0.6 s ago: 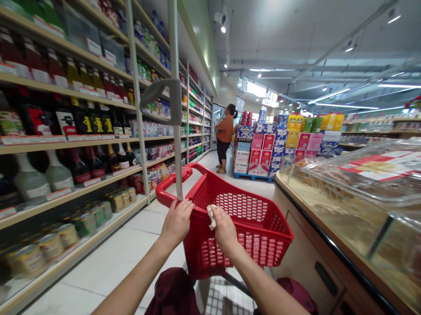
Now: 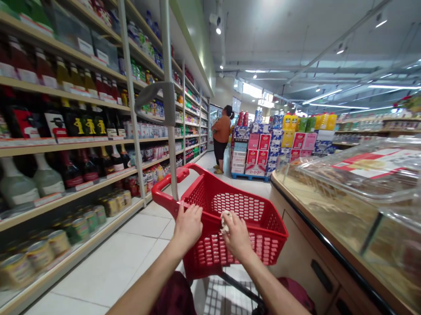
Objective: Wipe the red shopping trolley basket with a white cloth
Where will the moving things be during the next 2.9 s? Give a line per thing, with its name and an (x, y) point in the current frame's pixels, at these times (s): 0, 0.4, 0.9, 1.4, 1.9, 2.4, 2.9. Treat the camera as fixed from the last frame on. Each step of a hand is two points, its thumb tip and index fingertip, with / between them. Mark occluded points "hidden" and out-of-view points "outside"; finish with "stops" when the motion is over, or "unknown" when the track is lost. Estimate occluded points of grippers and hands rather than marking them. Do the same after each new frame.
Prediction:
white cloth: (225, 222) (255, 225) (266, 225) (258, 222) (258, 224) (258, 224) (250, 223)
left hand: (198, 219)/(203, 209) (207, 229)/(209, 211) (212, 232)/(214, 213) (212, 232)/(213, 212) (213, 232)/(214, 213) stops
right hand: (231, 228)/(226, 214) (257, 232)/(248, 219) (269, 232)/(260, 221) (268, 232)/(260, 218) (262, 232)/(255, 218) (270, 234)/(258, 220) (262, 231)/(251, 218)

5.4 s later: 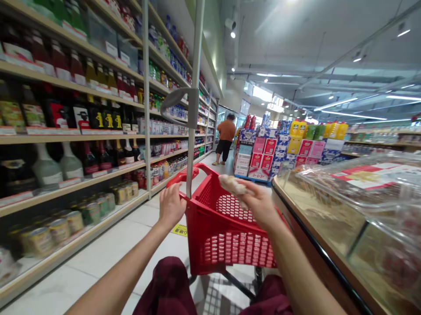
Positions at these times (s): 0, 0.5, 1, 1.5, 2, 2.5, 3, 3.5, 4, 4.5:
white cloth: (232, 185) (227, 212) (191, 188) (193, 240) (219, 222) (238, 222) (250, 233) (262, 255) (279, 250) (288, 245)
left hand: (181, 201)/(184, 187) (179, 209)/(186, 194) (177, 209)/(186, 195) (176, 209)/(186, 196) (202, 220)/(208, 205) (218, 235)/(224, 216) stops
right hand: (231, 192)/(228, 184) (229, 207)/(223, 210) (191, 198)/(185, 194) (188, 246)/(183, 241) (223, 236)/(217, 226) (241, 238)/(235, 226) (252, 248)/(245, 236) (268, 266)/(257, 250) (289, 265)/(279, 245) (295, 264)/(288, 243)

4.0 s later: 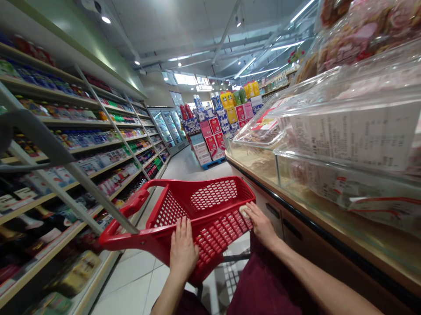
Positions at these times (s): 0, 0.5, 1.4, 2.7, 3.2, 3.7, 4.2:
white cloth: (244, 212) (248, 203) (214, 211) (211, 235) (204, 220) (238, 203) (229, 207)
right hand: (254, 217)/(243, 208) (258, 213)/(248, 202) (225, 223)/(213, 216) (216, 238)/(205, 235) (215, 229)/(202, 223) (245, 208)/(233, 201) (242, 212)/(228, 203)

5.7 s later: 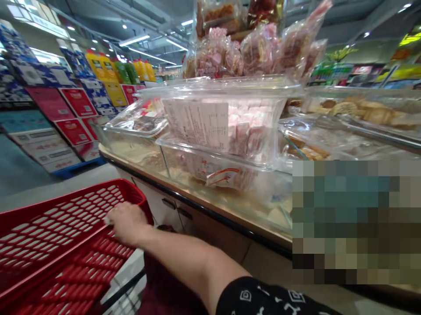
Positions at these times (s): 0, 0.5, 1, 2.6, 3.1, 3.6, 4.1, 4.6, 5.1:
white cloth: (109, 220) (67, 241) (11, 299) outside outside outside (26, 299) (49, 286) outside
right hand: (104, 232)/(105, 225) (75, 252)/(75, 245) (70, 241)/(84, 238) unknown

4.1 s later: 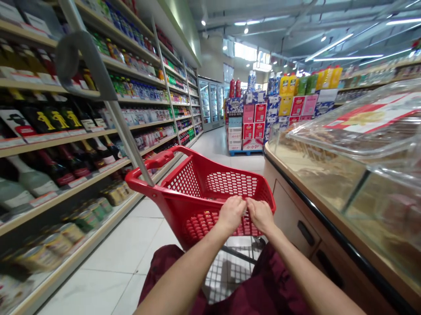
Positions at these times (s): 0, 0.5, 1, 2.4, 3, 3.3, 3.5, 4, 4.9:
white cloth: (227, 206) (232, 209) (219, 206) (196, 200) (212, 204) (190, 199) (222, 206) (223, 202) (240, 191)
left hand: (242, 205)/(243, 204) (226, 204)/(229, 201) (216, 202)/(218, 199) (195, 199)/(200, 193) (206, 201)/(211, 196) (191, 199)/(196, 191) (216, 203)/(220, 198) (220, 199)/(223, 192) (210, 211)/(210, 194)
right hand: (249, 200)/(245, 202) (247, 201)/(245, 208) (250, 202)/(252, 212) (253, 202)/(256, 212) (253, 202)/(255, 212) (254, 203)/(256, 212) (255, 203)/(256, 212) (247, 201)/(244, 197) (249, 193)/(240, 186)

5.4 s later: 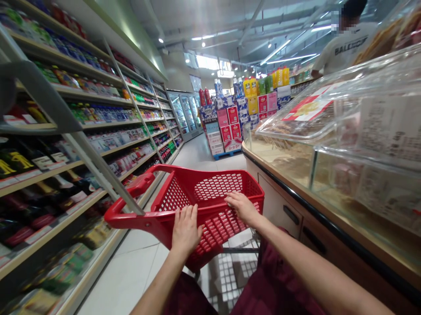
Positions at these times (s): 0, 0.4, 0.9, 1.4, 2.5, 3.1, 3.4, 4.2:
white cloth: (230, 201) (233, 201) (227, 193) (238, 196) (250, 191) (230, 196) (245, 190) (77, 147)
left hand: (200, 223)/(198, 205) (202, 223)/(199, 205) (202, 223)/(198, 205) (202, 225)/(199, 206) (205, 222)/(201, 204) (206, 223)/(202, 204) (210, 222)/(206, 203) (153, 223)/(154, 214)
right hand: (237, 202)/(227, 199) (243, 200)/(233, 196) (236, 197)/(225, 190) (248, 198)/(243, 196) (257, 203)/(247, 193) (245, 206)/(234, 197) (255, 202)/(246, 191) (107, 154)/(88, 142)

